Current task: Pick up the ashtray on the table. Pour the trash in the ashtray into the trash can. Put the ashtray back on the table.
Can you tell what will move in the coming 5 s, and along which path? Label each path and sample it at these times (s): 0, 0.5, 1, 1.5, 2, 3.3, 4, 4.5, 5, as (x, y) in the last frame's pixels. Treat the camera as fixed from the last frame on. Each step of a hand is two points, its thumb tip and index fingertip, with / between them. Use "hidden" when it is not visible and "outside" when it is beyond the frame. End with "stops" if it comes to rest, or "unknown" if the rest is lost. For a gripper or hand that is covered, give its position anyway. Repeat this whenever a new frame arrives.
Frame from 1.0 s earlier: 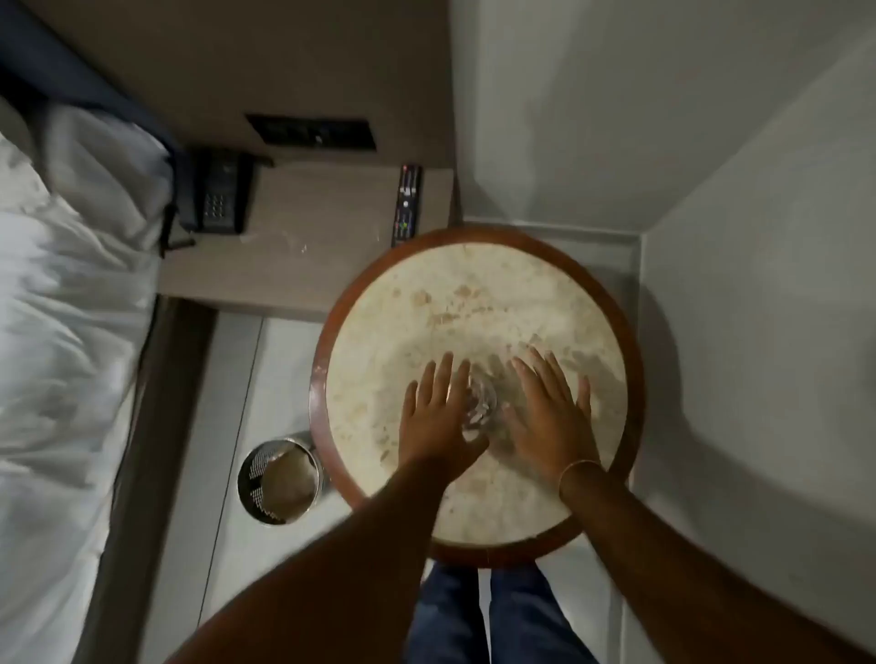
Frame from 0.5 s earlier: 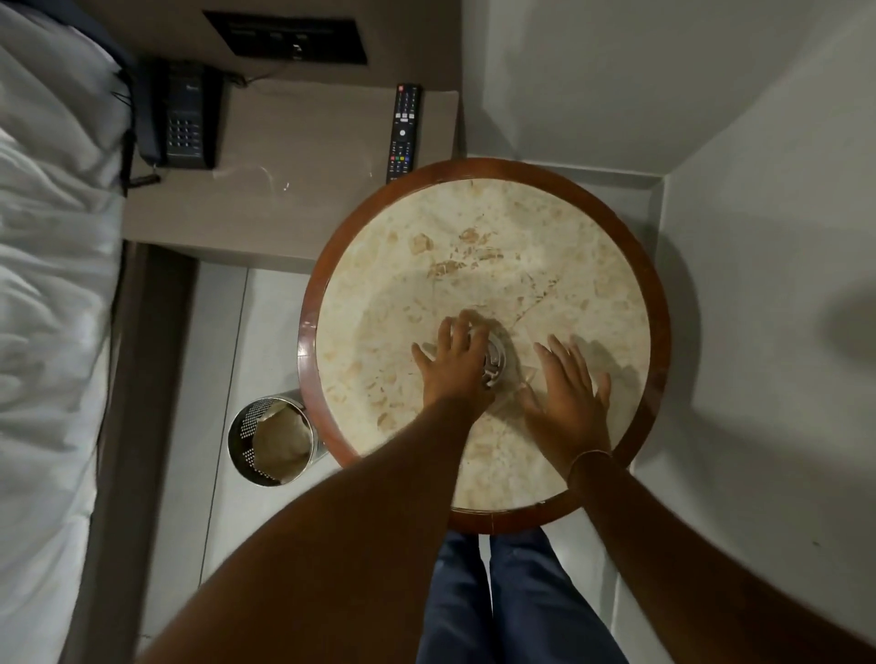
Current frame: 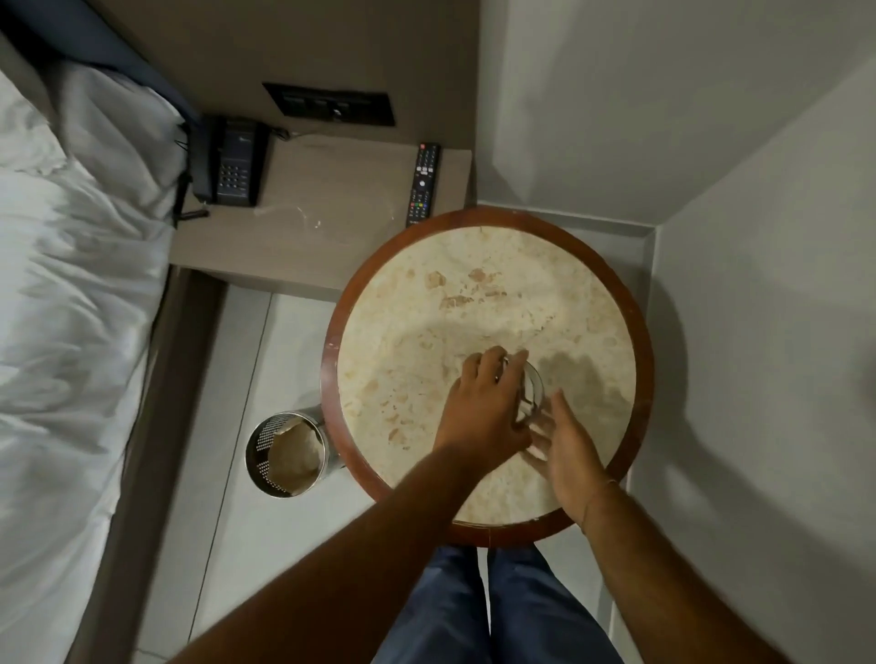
shiny metal ashtray lid: (523, 387) (428, 474) (222, 613) (342, 615) (349, 598) (344, 627) (278, 608) (373, 476) (470, 427)
round ashtray bowl: hidden hidden (319, 519) (266, 473) (251, 480) (237, 480) (286, 477) hidden hidden
left hand: (532, 429)/(518, 348) (455, 501)/(411, 426) (249, 587)/(186, 603) (353, 592)/(322, 605) (356, 579)/(329, 595) (356, 605)/(319, 615) (305, 587)/(257, 590) (405, 485)/(355, 442) (500, 451)/(468, 388)
right hand: (551, 389)/(524, 393) (418, 425)/(391, 451) (297, 481)/(291, 524) (237, 461)/(255, 468) (241, 498)/(245, 468) (222, 498)/(230, 465) (265, 454)/(276, 465) (366, 448)/(368, 457) (493, 398)/(464, 406)

